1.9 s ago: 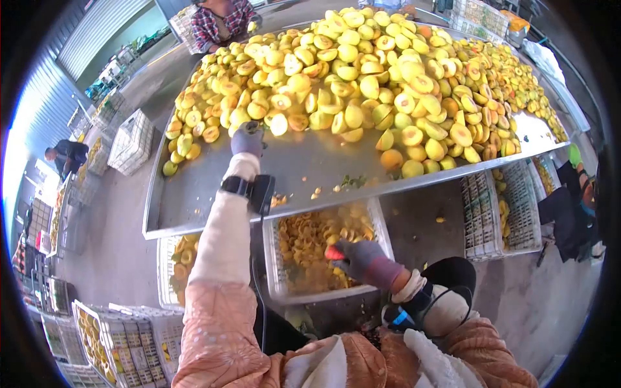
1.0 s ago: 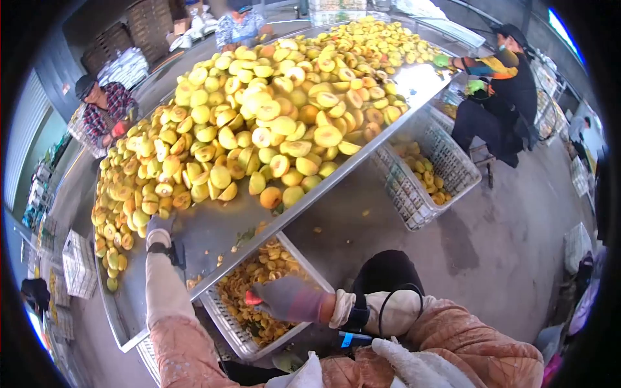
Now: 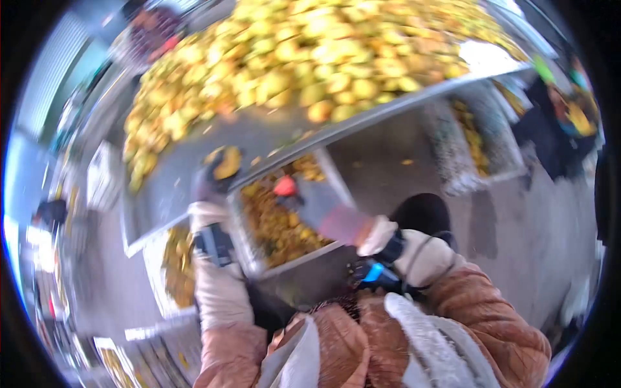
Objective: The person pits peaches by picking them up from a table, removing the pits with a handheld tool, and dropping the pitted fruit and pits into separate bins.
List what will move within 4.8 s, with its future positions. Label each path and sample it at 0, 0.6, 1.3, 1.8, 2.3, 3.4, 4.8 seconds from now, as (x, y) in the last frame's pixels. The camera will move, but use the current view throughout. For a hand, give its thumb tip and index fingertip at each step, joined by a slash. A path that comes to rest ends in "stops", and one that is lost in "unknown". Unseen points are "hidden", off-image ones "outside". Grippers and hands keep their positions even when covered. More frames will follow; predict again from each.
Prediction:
red-handled pitting tool: (284, 186) (272, 216) (268, 239) (280, 217) (282, 198) (272, 226) (292, 231)
yellow peach half: (227, 163) (253, 205) (255, 217) hidden hidden hidden hidden
yellow peach half: (227, 103) (227, 103) (227, 103) (227, 103) (222, 113) (258, 214) hidden
left hand: (217, 155)/(222, 149) (215, 206)/(229, 193) (214, 199)/(248, 199) (189, 140)/(183, 141) (214, 121)/(220, 117) (220, 205)/(241, 198) (166, 220)/(165, 224)
right hand: (284, 200)/(294, 193) (273, 225)/(279, 220) (270, 232)/(278, 254) (278, 223)/(293, 219) (278, 209)/(293, 206) (269, 236)/(280, 240) (291, 239)/(304, 232)

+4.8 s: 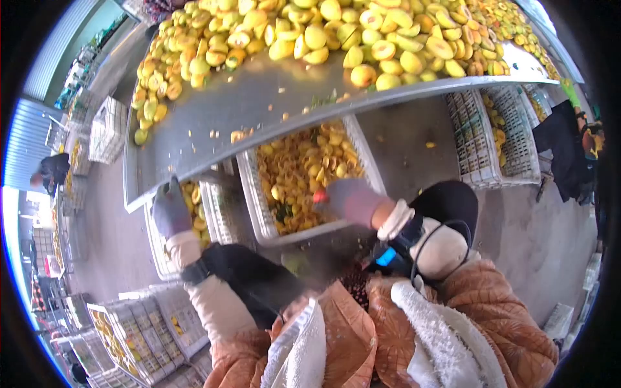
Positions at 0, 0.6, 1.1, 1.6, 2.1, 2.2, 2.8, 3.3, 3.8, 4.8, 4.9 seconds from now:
red-handled pitting tool: (319, 196) (320, 175) (319, 168) (310, 174) (309, 178) (308, 178) (306, 207) (309, 181) (323, 164) (306, 185) (308, 184)
large yellow peach half: hidden hidden (276, 126) (289, 165) (292, 164) (292, 164) (296, 175) hidden hidden hidden hidden
orange-blushed peach half: hidden hidden (296, 106) (296, 106) (296, 106) (296, 106) (296, 106) (296, 106) (276, 114) (288, 165) (290, 164)
left hand: (176, 173)/(174, 178) (311, 52)/(324, 38) (250, 115)/(282, 110) (264, 151)/(285, 144) (243, 158)/(270, 141) (245, 158)/(272, 143) (252, 151)/(293, 154) (252, 105)/(242, 99) (248, 107)/(278, 101) (235, 162)/(267, 154) (232, 161)/(264, 153)
right hand: (318, 205)/(332, 200) (321, 186)/(335, 181) (312, 181)/(323, 175) (304, 186)/(315, 180) (306, 189)/(314, 177) (305, 189)/(313, 180) (306, 213)/(300, 222) (302, 186)/(312, 206) (313, 174)/(318, 183) (304, 196)/(305, 196) (304, 196)/(305, 196)

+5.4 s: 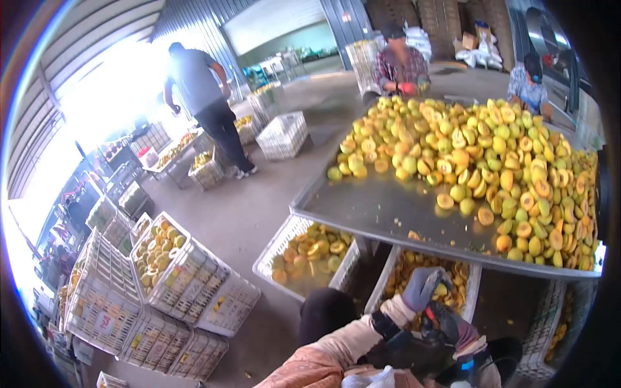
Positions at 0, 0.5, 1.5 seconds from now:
red-handled pitting tool: (430, 312) (435, 302) (446, 295)
left hand: (439, 276)/(448, 280) (364, 230)/(357, 232) (416, 194)/(417, 179)
right hand: (435, 309)/(423, 311) (427, 308)/(433, 314) (444, 301)/(448, 306)

